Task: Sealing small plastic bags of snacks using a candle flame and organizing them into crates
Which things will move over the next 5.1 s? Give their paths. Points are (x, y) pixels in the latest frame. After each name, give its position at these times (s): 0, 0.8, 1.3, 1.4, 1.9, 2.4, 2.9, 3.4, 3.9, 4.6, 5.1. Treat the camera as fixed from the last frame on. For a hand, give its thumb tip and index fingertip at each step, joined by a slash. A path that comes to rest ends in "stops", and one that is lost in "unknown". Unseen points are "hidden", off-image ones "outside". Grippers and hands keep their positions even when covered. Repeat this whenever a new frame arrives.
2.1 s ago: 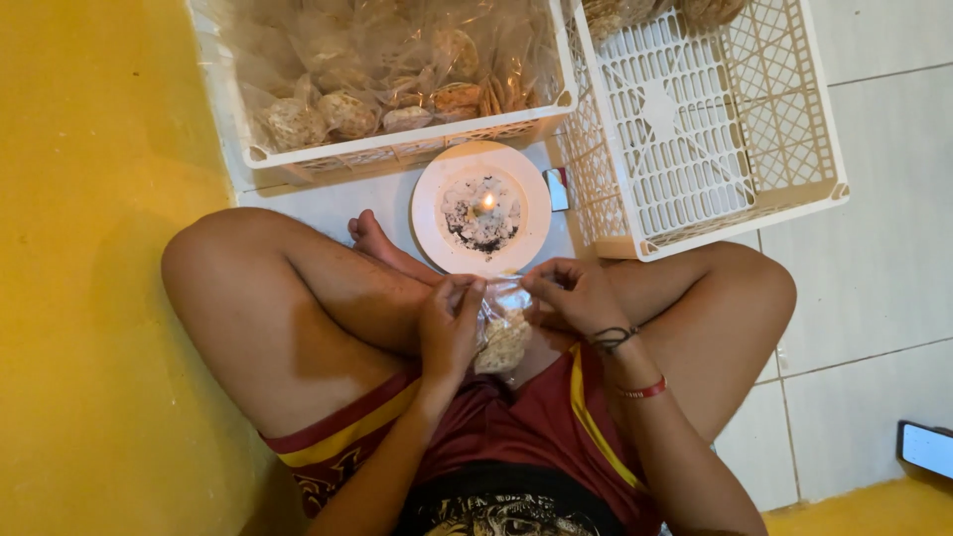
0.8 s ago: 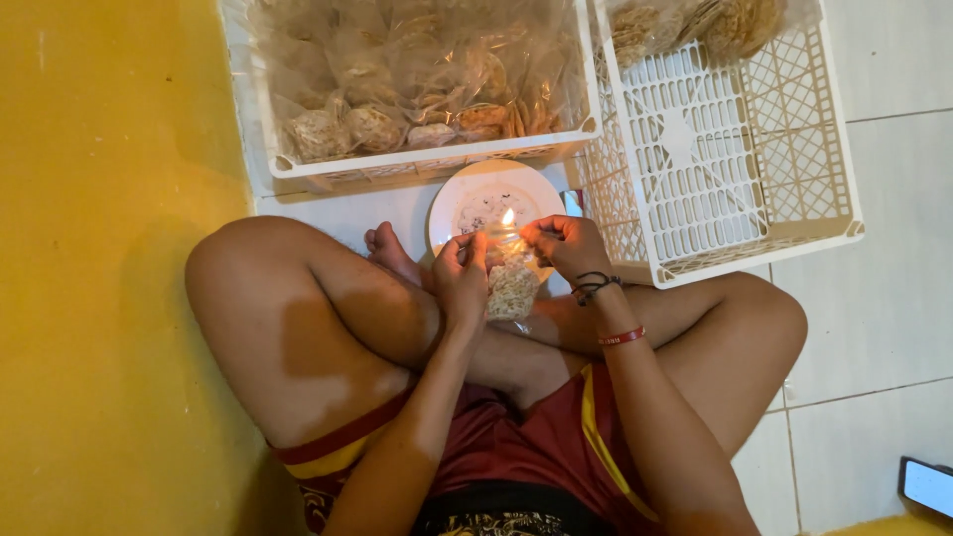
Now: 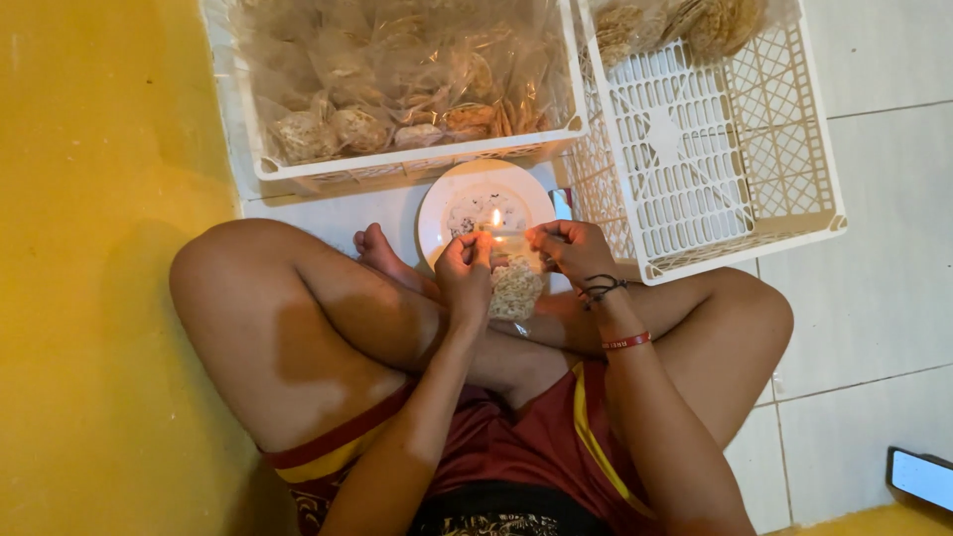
small clear plastic bag of round crackers: (512, 281) (531, 376) (545, 397) (550, 394) (539, 366) (502, 328) (499, 316) (497, 298) stops
left hand: (483, 238)/(489, 237) (521, 355)/(520, 347) (540, 375)/(531, 359) (537, 374)/(534, 360) (512, 337)/(512, 336) (468, 292)/(459, 278) (495, 269)/(485, 262) (476, 254)/(479, 256) (473, 261)/(478, 265) stops
right hand: (533, 235)/(532, 241) (542, 349)/(535, 338) (552, 360)/(544, 356) (561, 349)/(565, 299) (596, 300)/(564, 292) (532, 274)/(529, 272) (511, 254)/(506, 259) (509, 238)/(508, 241) (512, 237)/(508, 240) (513, 242)/(509, 247) (512, 244)/(508, 248)

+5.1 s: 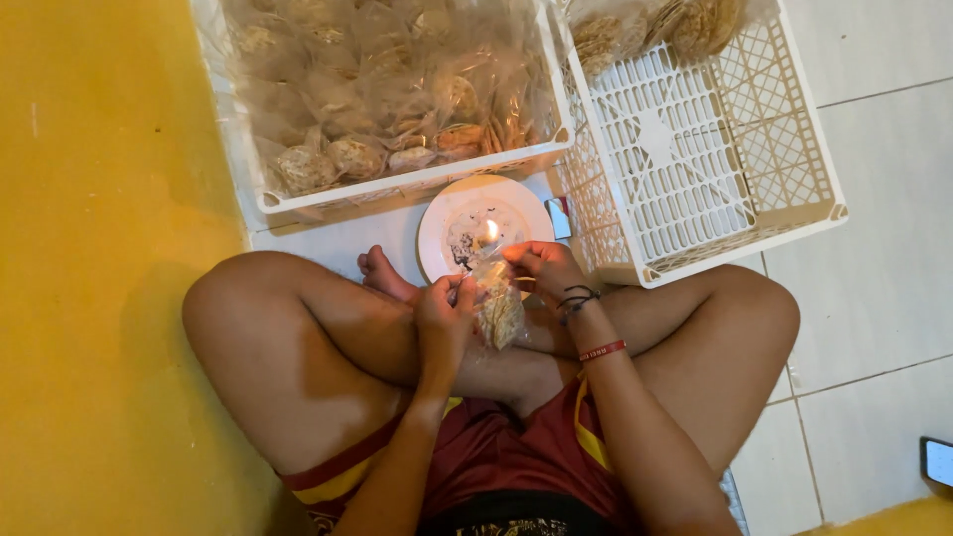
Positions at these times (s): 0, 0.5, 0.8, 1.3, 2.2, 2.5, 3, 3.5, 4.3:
small clear plastic bag of round crackers: (497, 308) (503, 308) (503, 305) (506, 295) (517, 283) (509, 288) (502, 338) (554, 395) (578, 410)
left hand: (471, 277)/(473, 282) (471, 283)/(472, 289) (470, 283)/(472, 290) (469, 277)/(470, 281) (480, 262)/(482, 268) (470, 267)/(471, 274) (474, 343)/(474, 344) (533, 408)/(529, 391) (552, 415)/(553, 395)
right hand: (508, 254)/(505, 258) (503, 249)/(505, 255) (503, 251)/(505, 257) (505, 242)/(509, 251) (523, 227)/(525, 238) (513, 234)/(513, 243) (520, 300)/(510, 298) (590, 373)/(569, 328) (591, 438)/(586, 316)

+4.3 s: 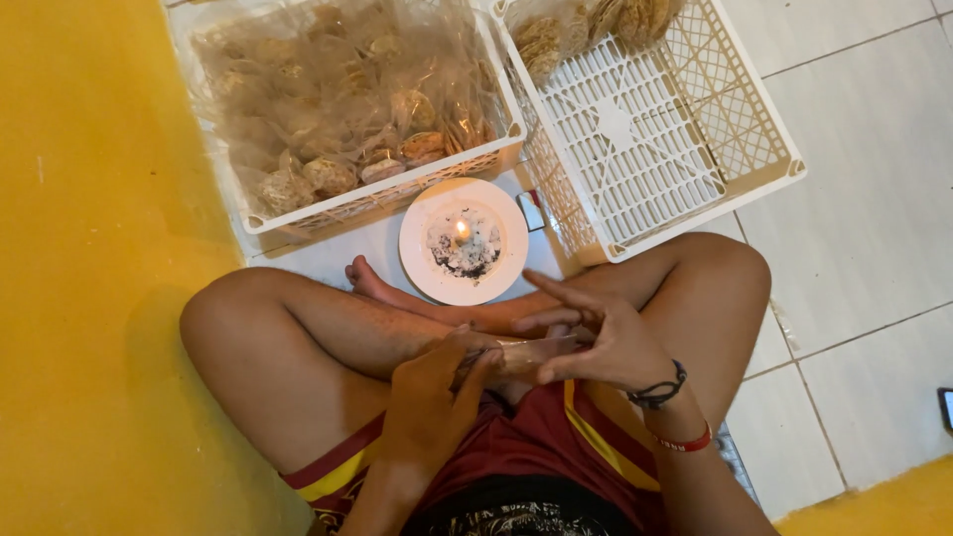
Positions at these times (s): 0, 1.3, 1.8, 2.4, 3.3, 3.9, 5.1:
small clear plastic bag of round crackers: (521, 357) (688, 173) (621, 70) (596, 29) (583, 40) (584, 50) (584, 50)
left hand: (493, 360)/(494, 344) (518, 349)/(513, 322) (520, 335)/(509, 314) (525, 335)/(512, 314) (527, 333)/(513, 312) (523, 333)/(511, 312) (254, 183)/(250, 179)
right hand: (541, 386)/(530, 278) (707, 186)/(705, 176) (637, 59)/(635, 52) outside (580, 68)/(602, 37) (585, 85)/(621, 38) (633, 174)/(624, 167)

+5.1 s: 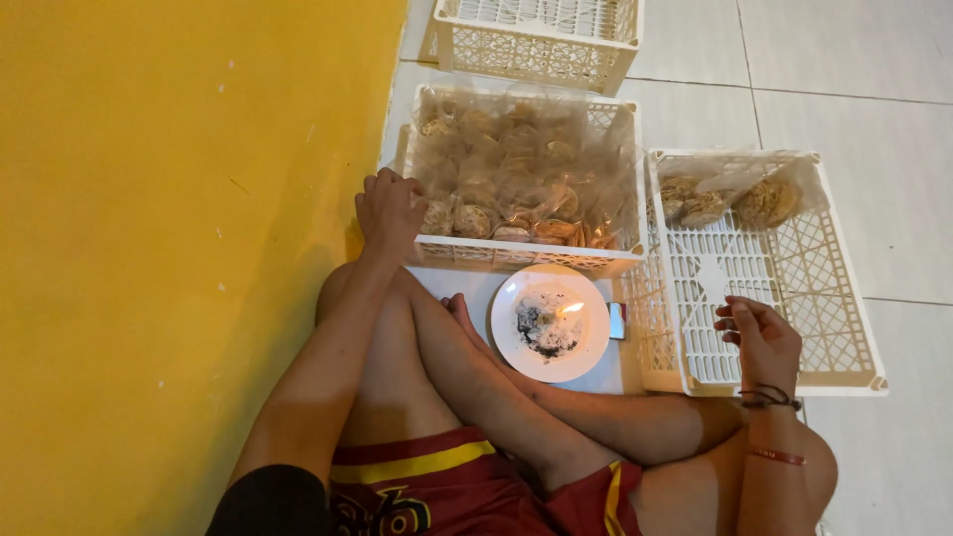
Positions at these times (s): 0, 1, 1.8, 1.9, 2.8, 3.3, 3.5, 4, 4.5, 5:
small clear plastic bag of round crackers: (432, 213) (523, 347) (525, 404) (529, 405) (550, 473) (551, 449) (550, 446) (552, 439) stops
left hand: (422, 203)/(419, 199) (475, 238)/(470, 226) (524, 454)/(531, 337) (551, 434)/(527, 353) (563, 476)/(548, 484) (560, 406)/(567, 387) (553, 394)/(556, 384) (555, 382)/(563, 371) (543, 376)/(557, 377) (572, 387)/(567, 357)
right hand: (737, 309)/(729, 301) (532, 460)/(576, 345) (529, 444)/(559, 398) (531, 443)/(561, 408) (588, 443)/(589, 441) (588, 410)/(587, 402) (591, 413)/(585, 397) (601, 401)/(589, 379) (611, 400)/(596, 385) (599, 401)/(594, 383)

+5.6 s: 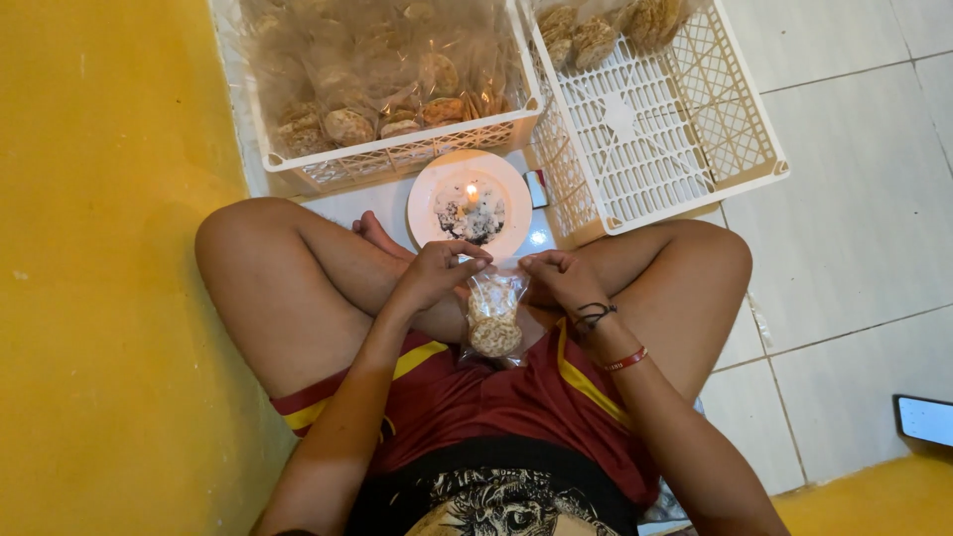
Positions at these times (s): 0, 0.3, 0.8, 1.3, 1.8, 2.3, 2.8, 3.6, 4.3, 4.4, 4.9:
small clear plastic bag of round crackers: (494, 314) (500, 306) (502, 300) (504, 298) (505, 293) (504, 269) (501, 260) (508, 284) (516, 331) (520, 333) (523, 336)
left hand: (483, 264)/(488, 257) (476, 251)/(471, 253) (476, 249)/(472, 251) (473, 243)/(470, 240) (476, 247)/(476, 239) (471, 220)/(473, 217) (467, 213)/(471, 213) (513, 280)/(516, 281) (510, 323)/(508, 318) (516, 330)/(513, 324) (524, 352)/(523, 351)
right hand: (527, 265)/(525, 263) (529, 248)/(529, 249) (532, 249)/(532, 248) (534, 240)/(534, 241) (533, 238)/(532, 240) (533, 214)/(535, 218) (526, 208)/(528, 215) (531, 287)/(528, 271) (519, 323)/(524, 329) (523, 326)/(528, 335) (535, 355)/(533, 344)

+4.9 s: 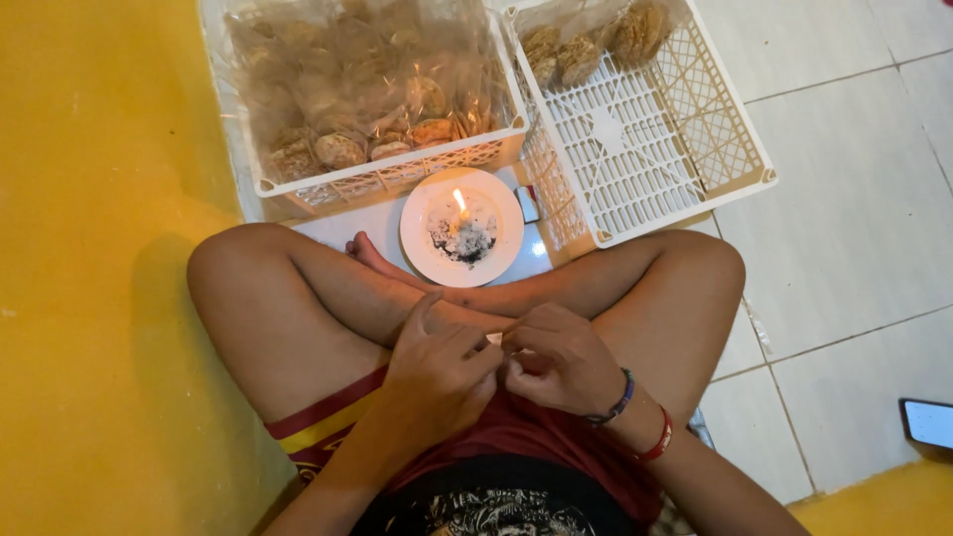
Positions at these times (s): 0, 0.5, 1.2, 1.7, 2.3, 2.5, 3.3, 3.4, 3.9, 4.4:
small clear plastic bag of round crackers: (497, 345) (477, 333) (477, 342) (485, 345) (478, 349) (484, 360) (478, 371) (476, 373) (418, 389) (475, 343)
left hand: (498, 361)/(497, 359) (427, 356)/(435, 351) (464, 351)/(467, 350) (463, 354)/(469, 354) (466, 366)/(486, 356) (465, 369)/(471, 363) (442, 369)/(438, 382) (439, 370)/(438, 389) (316, 379)/(303, 394) (423, 350)/(426, 341)
right hand: (511, 364)/(507, 352) (584, 323)/(583, 311) (487, 349)/(482, 339) (488, 348)/(484, 340) (505, 366)/(515, 373) (502, 379)/(492, 351) (527, 375)/(516, 359) (530, 374)/(524, 361) (578, 351)/(569, 345) (562, 330)/(558, 302)

